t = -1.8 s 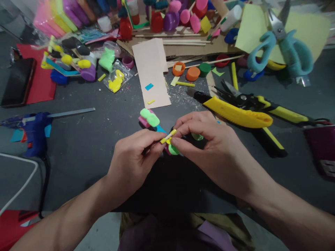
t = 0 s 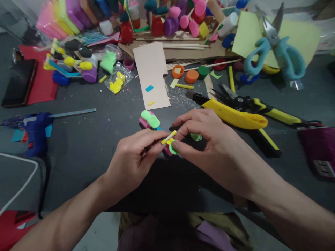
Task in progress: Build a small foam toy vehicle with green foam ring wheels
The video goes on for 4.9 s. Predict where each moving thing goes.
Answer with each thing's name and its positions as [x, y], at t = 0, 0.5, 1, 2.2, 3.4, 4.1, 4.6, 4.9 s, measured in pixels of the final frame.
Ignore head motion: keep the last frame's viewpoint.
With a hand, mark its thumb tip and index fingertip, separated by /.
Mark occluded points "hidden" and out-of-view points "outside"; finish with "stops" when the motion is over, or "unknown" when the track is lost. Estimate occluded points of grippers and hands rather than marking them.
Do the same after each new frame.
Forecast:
left hand: [163, 143]/[171, 138] [162, 141]/[171, 138] [161, 144]/[170, 136] [164, 143]/[170, 136] [160, 142]/[171, 134] [170, 144]/[165, 153] [166, 144]/[172, 139] [167, 143]/[171, 139]
right hand: [175, 139]/[179, 147] [175, 137]/[176, 144] [185, 148]/[179, 137] [181, 145]/[178, 141] [185, 136]/[170, 125] [176, 145]/[161, 140] [177, 146]/[167, 132] [179, 145]/[165, 133]

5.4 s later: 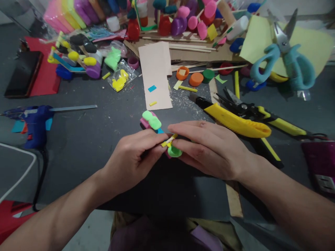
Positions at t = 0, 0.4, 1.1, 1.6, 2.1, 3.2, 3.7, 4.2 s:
left hand: [164, 146]/[172, 141] [163, 145]/[171, 140] [160, 145]/[170, 137] [162, 145]/[169, 139] [163, 145]/[169, 139] [169, 153]/[171, 145] [168, 152]/[172, 139] [163, 153]/[168, 136]
right hand: [177, 151]/[169, 148] [176, 149]/[172, 146] [178, 151]/[175, 146] [175, 152]/[175, 143] [176, 153]/[173, 144] [180, 148]/[167, 137] [182, 157]/[174, 145] [183, 150]/[172, 141]

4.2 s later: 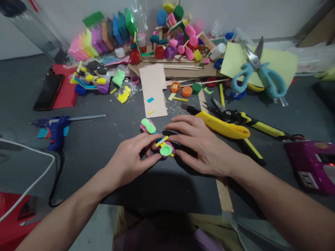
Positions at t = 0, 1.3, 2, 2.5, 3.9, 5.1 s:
small toy scooter with green foam pieces and purple wheels: [158, 139] [157, 135] [160, 135] [159, 135] [161, 134] [162, 133]
left hand: [159, 153]/[163, 139] [147, 145]/[142, 118] [163, 141]/[165, 113] [162, 141]/[163, 112] [166, 138]/[165, 129] [166, 135]/[167, 136]
right hand: [175, 150]/[166, 142] [172, 141]/[171, 127] [171, 138]/[173, 130] [172, 140]/[174, 126] [169, 137]/[167, 127] [170, 134]/[169, 130]

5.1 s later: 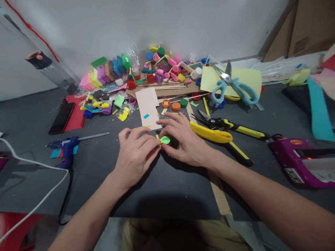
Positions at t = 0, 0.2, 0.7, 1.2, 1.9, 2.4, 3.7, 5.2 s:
small toy scooter with green foam pieces and purple wheels: [157, 144] [156, 144] [156, 144] [156, 144] [155, 144] [156, 145] [152, 146] [153, 131]
left hand: [159, 145]/[160, 146] [158, 146]/[159, 145] [159, 145]/[159, 145] [159, 145]/[160, 145] [156, 145]/[156, 140] [158, 144]/[159, 142] [120, 134]/[126, 130] [144, 138]/[140, 132]
right hand: [163, 143]/[162, 140] [163, 145]/[161, 139] [162, 144]/[162, 141] [166, 144]/[165, 138] [164, 145]/[166, 140] [164, 145]/[165, 142] [167, 149]/[166, 135] [187, 119]/[184, 118]

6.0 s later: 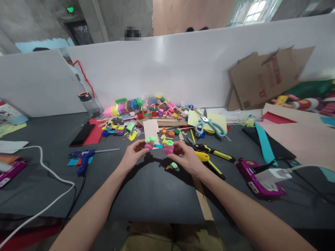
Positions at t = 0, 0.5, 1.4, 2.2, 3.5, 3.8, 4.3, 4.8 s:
small toy scooter with green foam pieces and purple wheels: [159, 146] [163, 142] [169, 151] [171, 155] [171, 154] [170, 152] [173, 152] [175, 152]
left hand: [151, 147]/[149, 141] [173, 154]/[169, 144] [172, 160]/[169, 162] [175, 168]/[171, 168] [169, 157]/[173, 164] [168, 157]/[174, 164] [173, 158]/[176, 157] [171, 159]/[171, 158]
right hand: [167, 153]/[169, 148] [168, 151]/[171, 148] [176, 152]/[173, 151] [174, 158]/[173, 159] [176, 146]/[174, 137] [173, 149]/[171, 154] [174, 149]/[168, 149] [174, 149]/[170, 149]

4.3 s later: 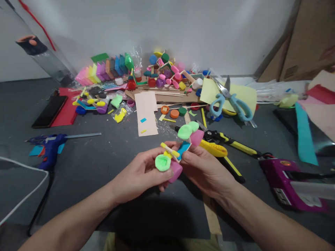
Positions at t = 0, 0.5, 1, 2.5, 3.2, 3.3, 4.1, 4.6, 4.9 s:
left hand: [178, 170]/[182, 158] [175, 165]/[173, 158] [170, 159]/[162, 150] [162, 154]/[157, 145] [155, 143]/[158, 144] [157, 146]/[158, 147] [155, 151]/[155, 156] [155, 152]/[158, 155] [153, 155]/[155, 158]
right hand: [182, 153]/[170, 146] [182, 152]/[173, 146] [181, 149]/[176, 144] [172, 152]/[170, 146] [175, 148]/[170, 145] [174, 149]/[170, 145] [172, 152]/[167, 148] stops

